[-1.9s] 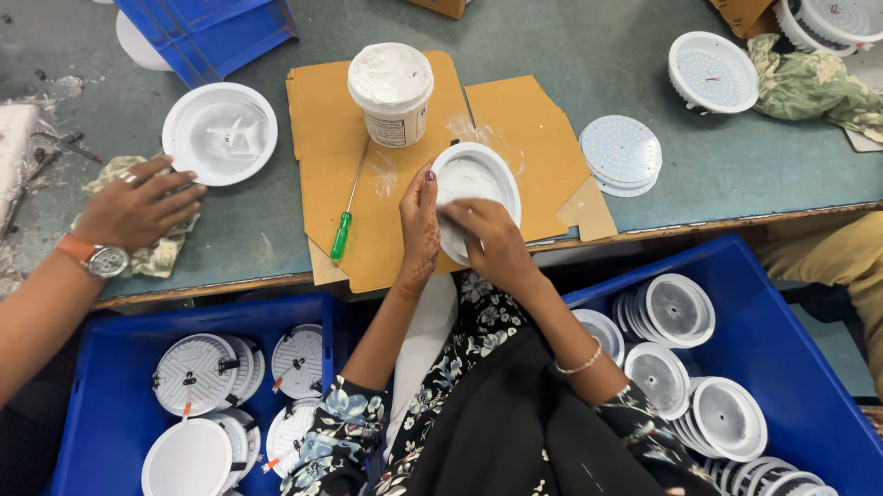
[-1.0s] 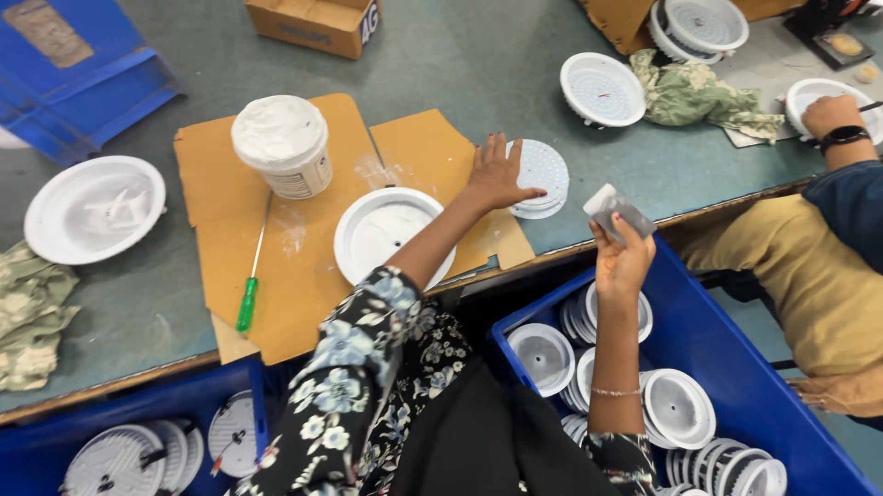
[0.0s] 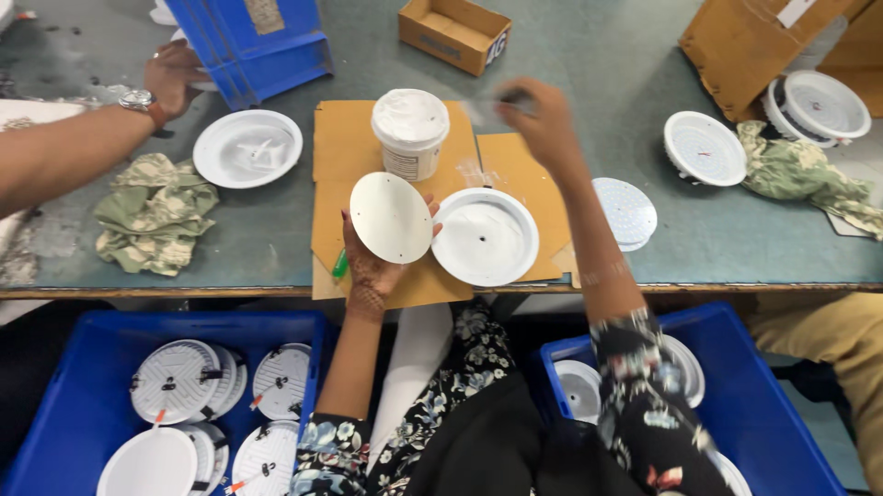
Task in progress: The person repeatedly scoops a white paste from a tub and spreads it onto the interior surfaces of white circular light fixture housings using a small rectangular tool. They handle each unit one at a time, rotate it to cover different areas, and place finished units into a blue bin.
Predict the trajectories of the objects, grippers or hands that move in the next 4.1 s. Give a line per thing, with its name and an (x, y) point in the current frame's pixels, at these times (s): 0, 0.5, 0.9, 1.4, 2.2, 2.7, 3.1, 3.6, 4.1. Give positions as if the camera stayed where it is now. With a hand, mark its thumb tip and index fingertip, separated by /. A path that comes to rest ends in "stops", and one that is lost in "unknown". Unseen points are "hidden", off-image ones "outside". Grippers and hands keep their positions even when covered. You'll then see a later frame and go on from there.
round LED plate: (390, 218) (378, 217) (375, 217) (378, 215) (422, 194) (436, 215) (453, 241) (461, 246) (482, 244)
small rectangular metal scraper: (502, 101) (407, 115) (397, 110) (411, 95) (415, 179) (443, 232) (481, 213) (509, 237) (518, 232)
left hand: (340, 210)/(400, 186) (319, 215)/(385, 184) (311, 219)/(383, 182) (319, 213)/(385, 181) (370, 190)/(426, 166) (390, 204)/(448, 188) (422, 221)/(458, 211) (435, 236)/(460, 216) (476, 257)/(482, 217)
right hand: (504, 109)/(505, 94) (406, 122)/(401, 109) (392, 109)/(383, 92) (407, 94)/(413, 76) (432, 203)/(416, 173) (461, 250)/(442, 222) (480, 225)/(470, 201) (502, 242)/(502, 229) (504, 235)/(511, 234)

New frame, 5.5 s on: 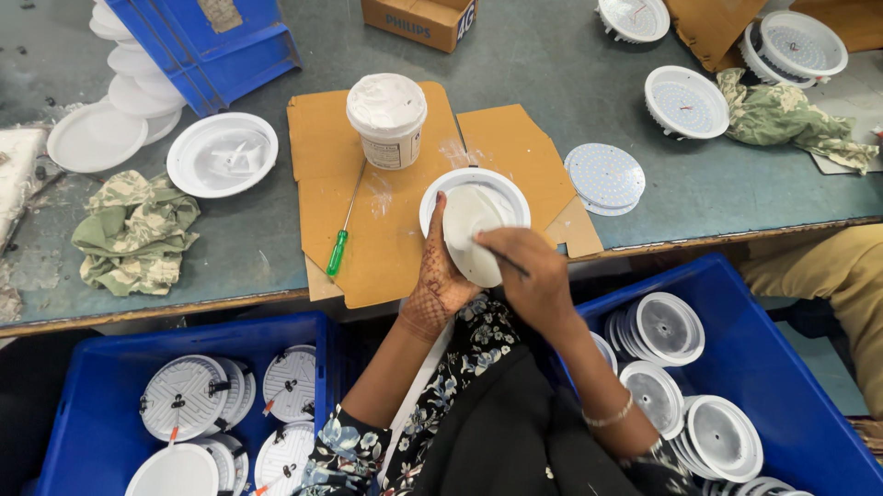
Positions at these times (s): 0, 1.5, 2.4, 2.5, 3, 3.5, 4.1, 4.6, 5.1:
round LED plate: (476, 236) (457, 219) (461, 231) (461, 227) (457, 221) (442, 213) (423, 189) (490, 213) (481, 215)
small rectangular metal scraper: (498, 255) (487, 260) (465, 212) (452, 226) (476, 202) (490, 228) (567, 226) (674, 172) (670, 175)
left hand: (435, 197)/(488, 197) (433, 215)/(447, 191) (440, 221)/(464, 202) (434, 220)/(462, 202) (405, 204)/(459, 188) (381, 193)/(452, 171) (388, 178)/(430, 156) (511, 232)/(499, 190) (447, 223)/(433, 209)
right hand: (494, 251)/(480, 237) (486, 262)/(483, 246) (472, 224)/(464, 204) (469, 242)/(457, 219) (495, 218)/(482, 202) (499, 239)/(481, 220) (578, 228)/(567, 211) (670, 176)/(674, 170) (670, 179)/(672, 172)

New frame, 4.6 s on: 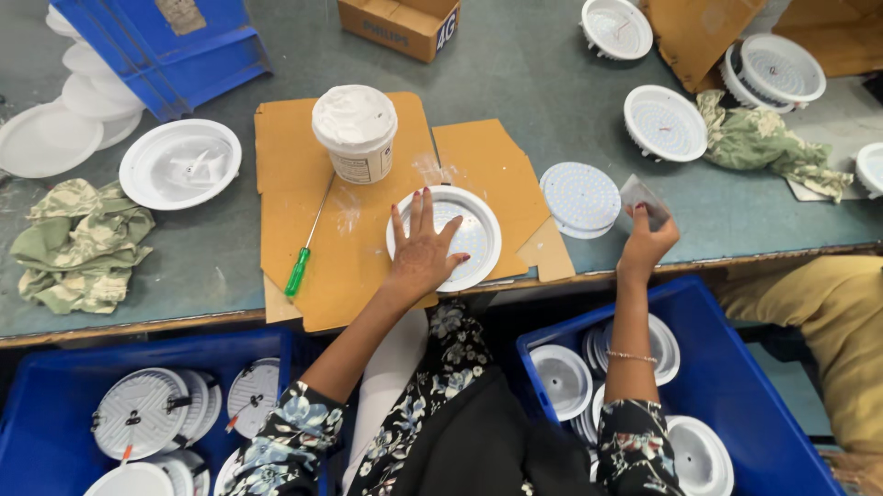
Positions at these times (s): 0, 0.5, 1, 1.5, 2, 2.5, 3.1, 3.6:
white round light housing: (444, 238) (435, 240) (493, 119) outside hidden hidden hidden hidden
round LED plate: (448, 240) (437, 242) (492, 120) hidden hidden hidden hidden hidden
small rectangular metal scraper: (643, 201) (638, 204) (629, 204) (635, 203) (631, 201) (679, 304) outside hidden
left hand: (469, 260)/(458, 215) (400, 250)/(388, 234) (475, 113)/(457, 103) (500, 165)/(509, 163) (393, 225)/(399, 219) (388, 225)/(399, 219) (386, 234)/(392, 227) (393, 230)/(397, 225)
right hand: (639, 205)/(643, 199) (637, 208)/(640, 201) (625, 208)/(628, 200) (632, 207)/(633, 201) (631, 206)/(634, 200) (688, 307)/(693, 300) outside outside

